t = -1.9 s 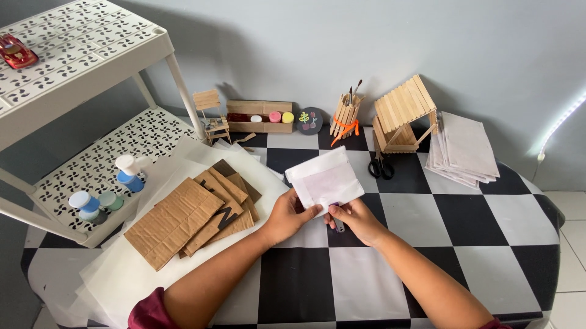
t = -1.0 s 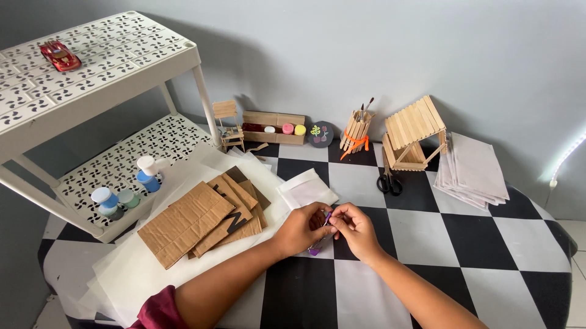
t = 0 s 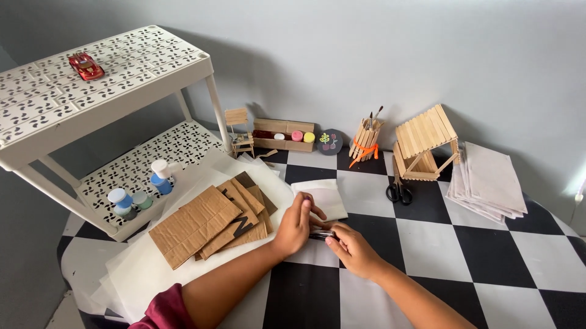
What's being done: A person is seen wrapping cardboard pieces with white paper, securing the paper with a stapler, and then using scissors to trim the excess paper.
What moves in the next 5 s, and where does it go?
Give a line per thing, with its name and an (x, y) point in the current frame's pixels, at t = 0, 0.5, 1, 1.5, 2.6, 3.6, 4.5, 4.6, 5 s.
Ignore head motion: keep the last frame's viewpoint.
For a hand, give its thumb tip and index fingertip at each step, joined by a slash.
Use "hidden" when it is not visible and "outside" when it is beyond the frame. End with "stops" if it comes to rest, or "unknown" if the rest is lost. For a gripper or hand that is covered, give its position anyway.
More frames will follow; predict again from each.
purple and metal stapler: (321, 233) (349, 236) (332, 244) (328, 246) (302, 214) (337, 227) (325, 236) stops
left hand: (308, 200)/(312, 208) (309, 207)/(317, 203) (338, 234)/(339, 213) (339, 228)/(339, 226) (289, 184)/(298, 183) (317, 219)/(335, 212) (335, 225)/(336, 214) (334, 224)/(335, 211) (327, 217)/(333, 208)
right hand: (328, 239)/(318, 233) (365, 205)/(356, 213) (344, 220)/(342, 225) (338, 219)/(335, 235) (322, 245)/(333, 246) (368, 205)/(359, 208) (344, 219)/(344, 205) (343, 221)/(344, 208) (333, 232)/(333, 222)

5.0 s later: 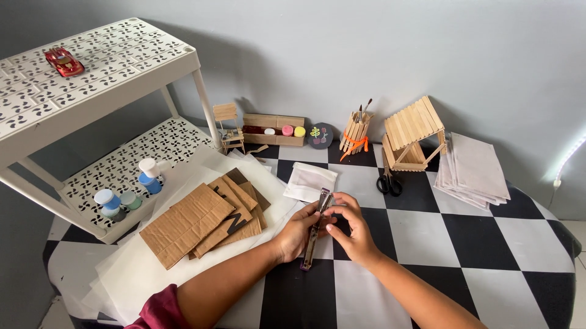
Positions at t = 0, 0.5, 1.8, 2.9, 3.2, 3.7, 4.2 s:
purple and metal stapler: (316, 228) (311, 222) (236, 196) (225, 183) stops
left hand: (320, 211)/(326, 201) (317, 204)/(320, 197) (249, 186)/(237, 155) (229, 175)/(220, 153) (228, 175)/(225, 154) stops
right hand: (327, 225)/(326, 215) (327, 231)/(319, 230) (318, 198)/(312, 198) (227, 130)/(220, 116) (222, 132)/(218, 117) (221, 133)/(222, 119) (220, 132)/(221, 122)

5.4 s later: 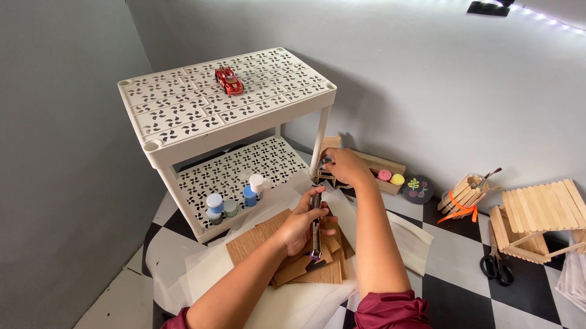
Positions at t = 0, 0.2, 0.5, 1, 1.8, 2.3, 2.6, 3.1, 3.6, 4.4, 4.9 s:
left hand: (325, 211)/(325, 189) (325, 210)/(325, 189) (322, 204)/(327, 193) (313, 188)/(316, 191) (311, 189)/(313, 194) (312, 190)/(314, 194) (313, 191)/(314, 195) (312, 191)/(316, 193) (311, 189)/(316, 191) (317, 211)/(314, 176) (320, 207)/(309, 177)
right hand: (324, 165)/(326, 154) (326, 165)/(325, 157) (327, 164)/(324, 158) (320, 194)/(312, 187) (330, 158)/(327, 155) (326, 163)/(327, 160) (325, 164)/(327, 162) (330, 172)/(329, 167) (316, 197)/(315, 191) (326, 177)/(327, 181) (318, 186)/(318, 190)

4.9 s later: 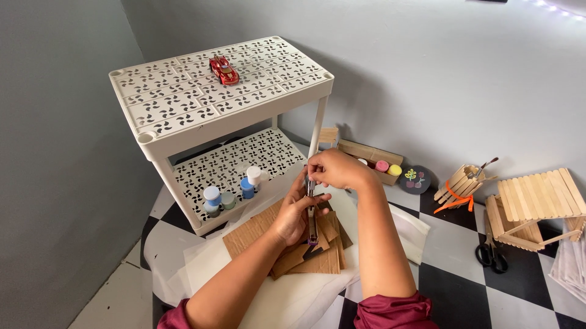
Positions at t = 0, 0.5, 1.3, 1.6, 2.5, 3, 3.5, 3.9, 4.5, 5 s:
purple and metal stapler: (311, 207) (311, 207) (309, 206) (305, 209) (305, 214) (315, 210) (314, 226) (322, 225) (412, 278) (403, 273)
small strip of staples: (312, 185) (311, 183) (316, 179) hidden hidden hidden (356, 191) (382, 244) hidden hidden
left hand: (318, 199)/(306, 168) (314, 192)/(312, 172) (310, 192)/(315, 177) (312, 199)/(318, 178) (314, 187)/(320, 187) (321, 200)/(328, 188) (331, 205)/(334, 194) (335, 194)/(345, 217) (404, 238)/(423, 244) (425, 275)/(420, 253)
right hand: (315, 178)/(315, 182) (314, 180)/(314, 181) (318, 174)/(315, 179) (320, 184)/(311, 189) (323, 193)/(312, 194) (335, 175)/(324, 177) (366, 196)/(353, 190) (391, 254)/(381, 242) (419, 286)/(413, 272) (406, 269)/(414, 248)

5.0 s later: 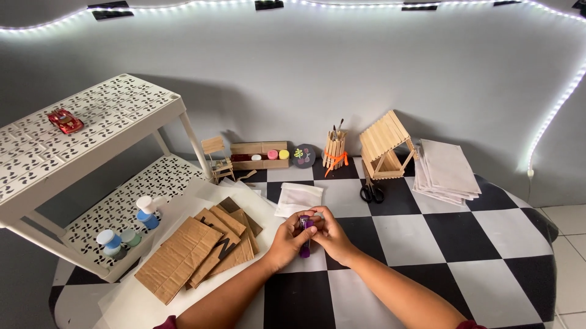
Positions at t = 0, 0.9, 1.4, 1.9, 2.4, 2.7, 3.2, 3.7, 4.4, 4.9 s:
cardboard piece wrapped in white paper: (299, 198) (299, 198) (299, 198) (301, 199) (298, 199) (299, 197) (306, 214) (309, 217) (314, 206) (325, 196)
purple and metal stapler: (306, 234) (307, 233) (341, 205) (328, 218) (323, 224) (317, 234) hidden hidden hidden hidden
left hand: (318, 228)/(314, 212) (319, 240)/(316, 212) (293, 220)/(289, 204) (295, 221)/(291, 209) (290, 217)/(275, 194) (290, 215)/(285, 199) (287, 219)/(285, 210) (288, 215)/(280, 194) (283, 201)/(292, 195) (302, 184)/(305, 190)
right hand: (308, 230)/(309, 211) (311, 241)/(312, 210) (334, 209)/(336, 205) (318, 224)/(323, 216) (313, 227)/(315, 218) (311, 234)/(307, 222) (337, 216)/(333, 202) (335, 204)/(335, 193) (336, 200)/(334, 208) (347, 193)/(345, 217)

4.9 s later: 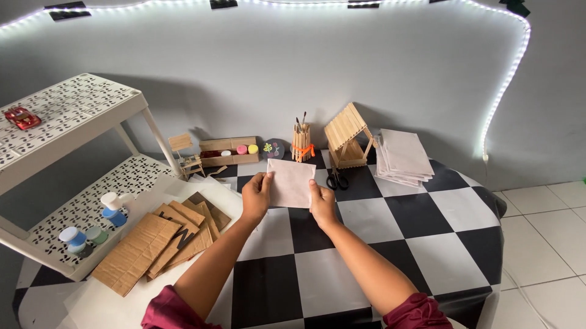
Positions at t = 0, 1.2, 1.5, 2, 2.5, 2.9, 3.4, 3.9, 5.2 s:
cardboard piece wrapped in white paper: (291, 184) (406, 148) (402, 150) (401, 152) (400, 155) (404, 150) stops
left hand: (269, 174)/(273, 180) (400, 174)/(405, 156) (399, 178)/(402, 157) (398, 181)/(395, 160) (394, 184)/(391, 161) (391, 184)/(391, 158) (385, 185)/(383, 154) (373, 200)/(374, 169) (220, 229)/(226, 211)
right hand: (312, 180)/(311, 203) (417, 163)/(421, 154) (411, 165)/(420, 156) (413, 164)/(419, 158) (414, 164)/(418, 161) (420, 162)/(424, 155) (428, 163)/(437, 152) (403, 163)/(405, 150) (245, 213)/(251, 206)

